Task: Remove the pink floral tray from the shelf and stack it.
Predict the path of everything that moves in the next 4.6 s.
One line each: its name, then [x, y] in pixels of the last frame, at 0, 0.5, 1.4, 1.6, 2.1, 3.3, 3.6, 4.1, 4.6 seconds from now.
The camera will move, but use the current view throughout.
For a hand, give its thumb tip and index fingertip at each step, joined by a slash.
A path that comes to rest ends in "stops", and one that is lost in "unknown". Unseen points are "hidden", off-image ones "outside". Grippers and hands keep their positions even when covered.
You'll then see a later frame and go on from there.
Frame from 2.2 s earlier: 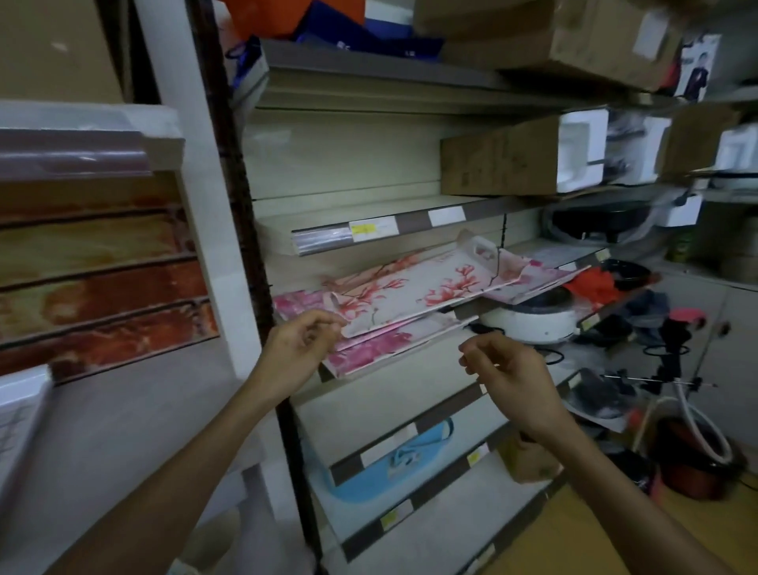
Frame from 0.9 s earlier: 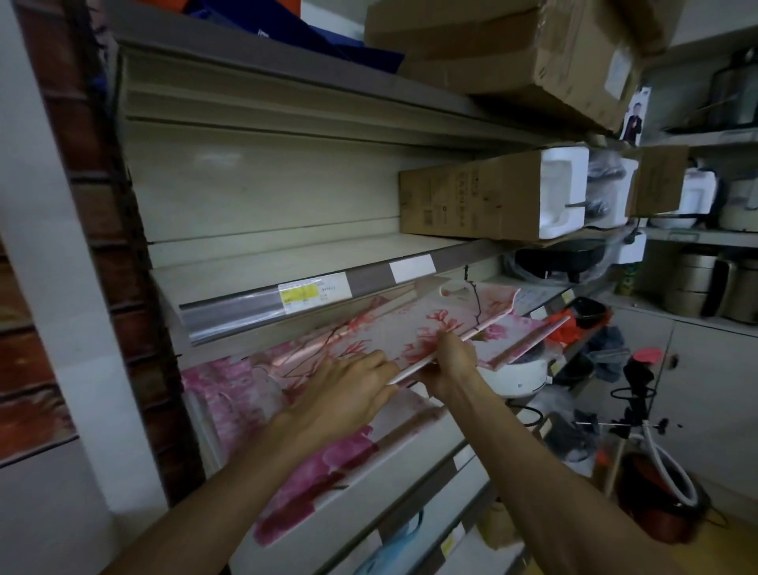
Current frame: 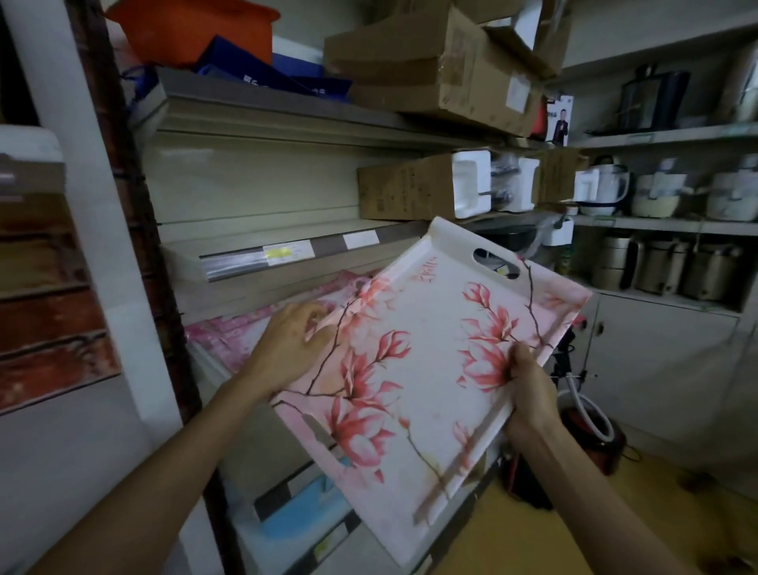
white tray with red magnolia branches: [426, 373] [337, 431] outside outside outside outside outside stops
left hand: [339, 328]/[328, 316] [208, 415]/[223, 440] outside unknown
right hand: [515, 342]/[490, 348] [449, 358]/[422, 379] outside outside outside outside outside [245, 420]/[238, 419] [367, 332]/[364, 333]

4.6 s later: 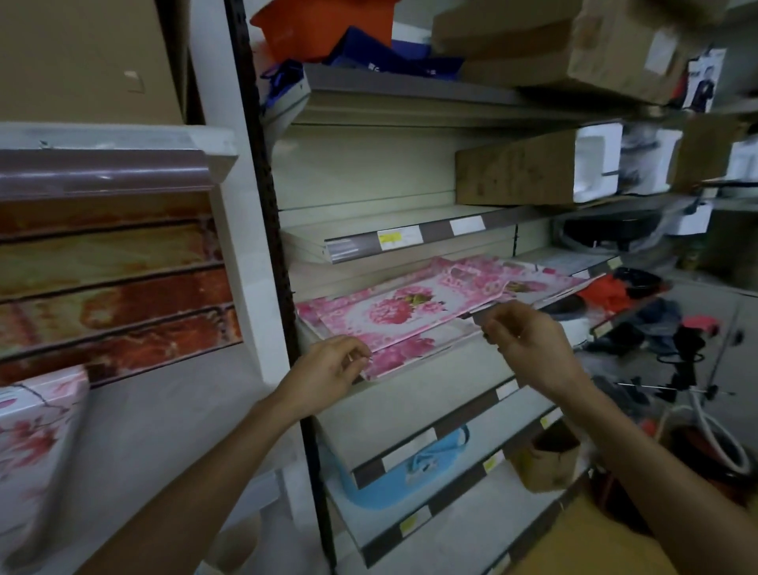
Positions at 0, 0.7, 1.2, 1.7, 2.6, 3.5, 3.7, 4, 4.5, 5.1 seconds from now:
pink-bordered peony tray: [409, 306] [406, 302] [409, 293] [445, 290] [536, 408] [183, 478] [105, 502] [34, 512] outside outside
left hand: [364, 360]/[369, 356] [394, 337]/[394, 334] [401, 314]/[401, 318] [436, 297]/[439, 304] [441, 375]/[451, 382] outside outside outside outside outside
right hand: [488, 321]/[484, 322] [476, 291]/[476, 297] [448, 285]/[445, 286] [491, 292]/[489, 283] [682, 363]/[648, 372] [274, 387]/[265, 393] [183, 394]/[174, 405] [103, 397]/[96, 406] [11, 463]/[23, 438] [25, 477]/[22, 457]

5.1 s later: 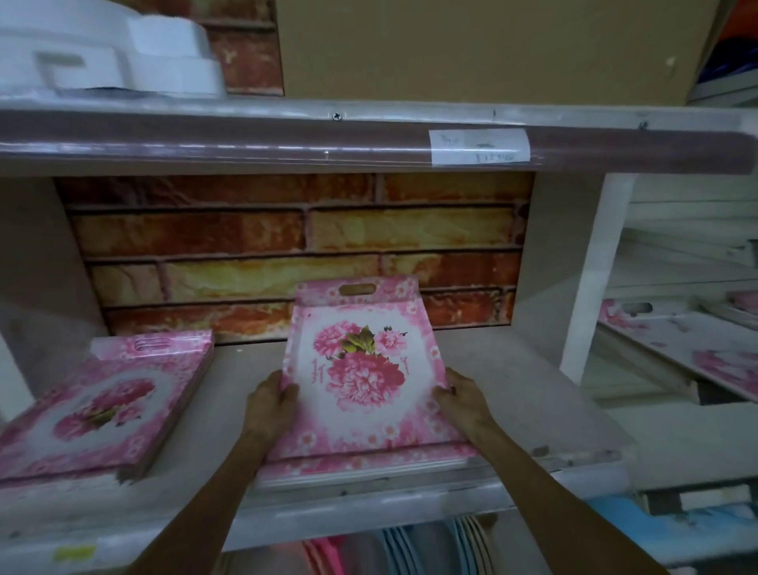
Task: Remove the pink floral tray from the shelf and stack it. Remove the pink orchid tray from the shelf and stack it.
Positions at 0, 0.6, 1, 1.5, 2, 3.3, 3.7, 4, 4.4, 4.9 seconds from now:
pink-bordered peony tray: [362, 377] [354, 396] [358, 385] stops
white tray with pink orchids: [699, 346] [699, 346] [699, 346] [699, 346] [699, 346] outside outside outside outside [574, 433]
left hand: [295, 384]/[291, 388] [286, 403]/[286, 399] [366, 366]/[375, 358] [627, 383]/[633, 375] outside/[750, 390] outside outside outside outside [556, 461]/[555, 466]
right hand: [442, 391]/[429, 374] [432, 402]/[425, 401] [533, 391]/[526, 392] outside outside outside outside outside outside outside/[752, 413]

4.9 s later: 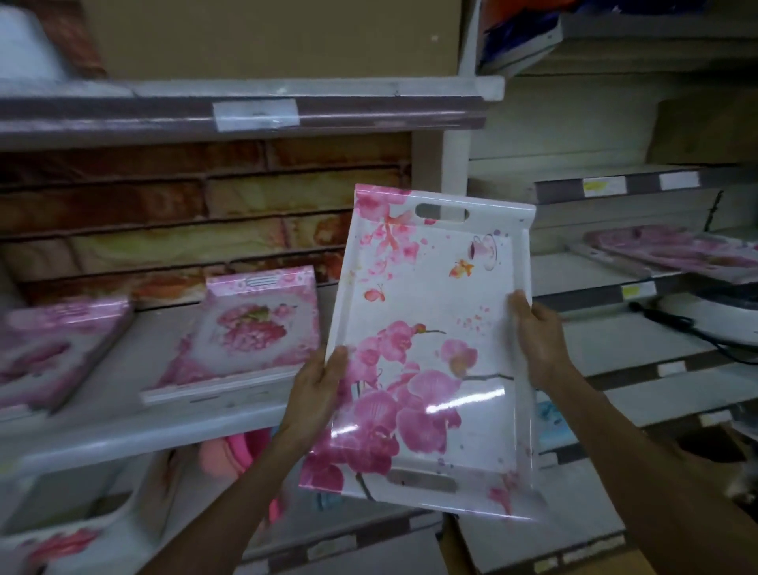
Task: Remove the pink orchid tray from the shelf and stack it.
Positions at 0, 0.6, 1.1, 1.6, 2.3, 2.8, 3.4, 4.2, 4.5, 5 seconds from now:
white tray with pink orchids: [432, 350] [275, 295] [257, 302] [262, 324] [263, 337] [273, 324] stops
pink-bordered peony tray: [681, 249] [681, 249] [681, 249] [681, 249] [681, 249] [681, 249] [681, 249] [681, 249] outside outside
left hand: [342, 347]/[354, 355] [163, 301]/[183, 314] [162, 311]/[166, 307] [179, 334]/[182, 336] [193, 346]/[183, 332] [281, 275]/[290, 271] [519, 262]/[532, 260] [688, 259]/[682, 259] [710, 263]/[701, 268] [706, 266]/[702, 254]
right hand: [516, 293]/[502, 307] [328, 300]/[336, 295] [297, 314]/[300, 298] [300, 326]/[303, 316] [304, 326]/[318, 315] [426, 307]/[422, 306] [677, 331]/[663, 333] outside outside outside

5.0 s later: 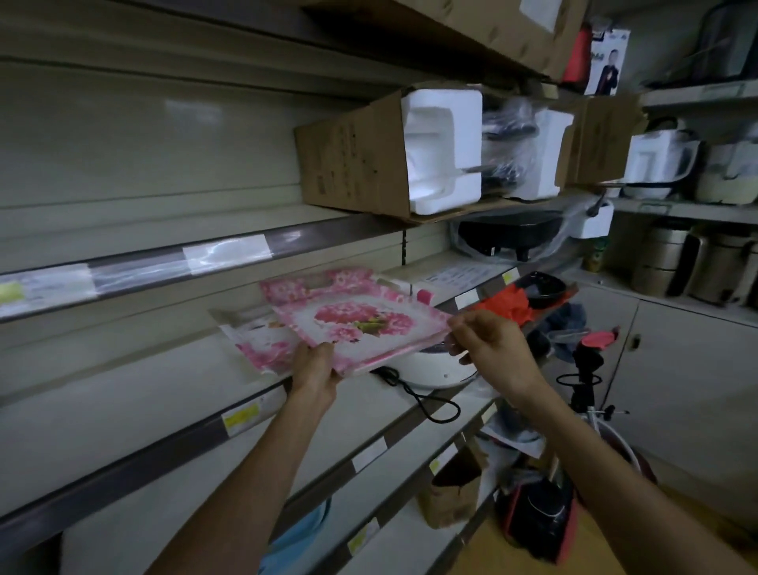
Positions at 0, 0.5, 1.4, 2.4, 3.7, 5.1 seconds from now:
pink-bordered peony tray: [359, 320] [369, 356] [296, 507] hidden hidden hidden
left hand: [337, 352]/[337, 332] [289, 383]/[289, 362] [157, 570]/[205, 560] unknown
right hand: [458, 323]/[450, 328] [464, 303]/[464, 318] [372, 370]/[362, 394] unknown

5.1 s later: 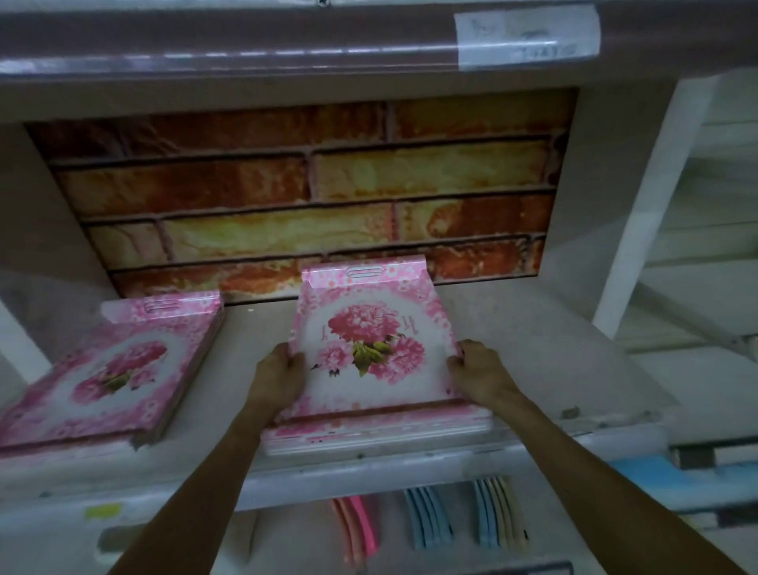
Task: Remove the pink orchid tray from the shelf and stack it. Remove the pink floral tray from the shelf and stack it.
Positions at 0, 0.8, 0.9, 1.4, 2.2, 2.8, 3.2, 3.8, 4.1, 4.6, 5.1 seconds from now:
pink-bordered peony tray: [370, 347] [400, 346] stops
left hand: [298, 353]/[297, 352] [492, 273]/[510, 277] [558, 270]/[578, 274] outside outside outside outside outside outside outside outside
right hand: [454, 355]/[454, 356] [712, 340]/[698, 344] outside outside outside outside outside outside outside outside outside

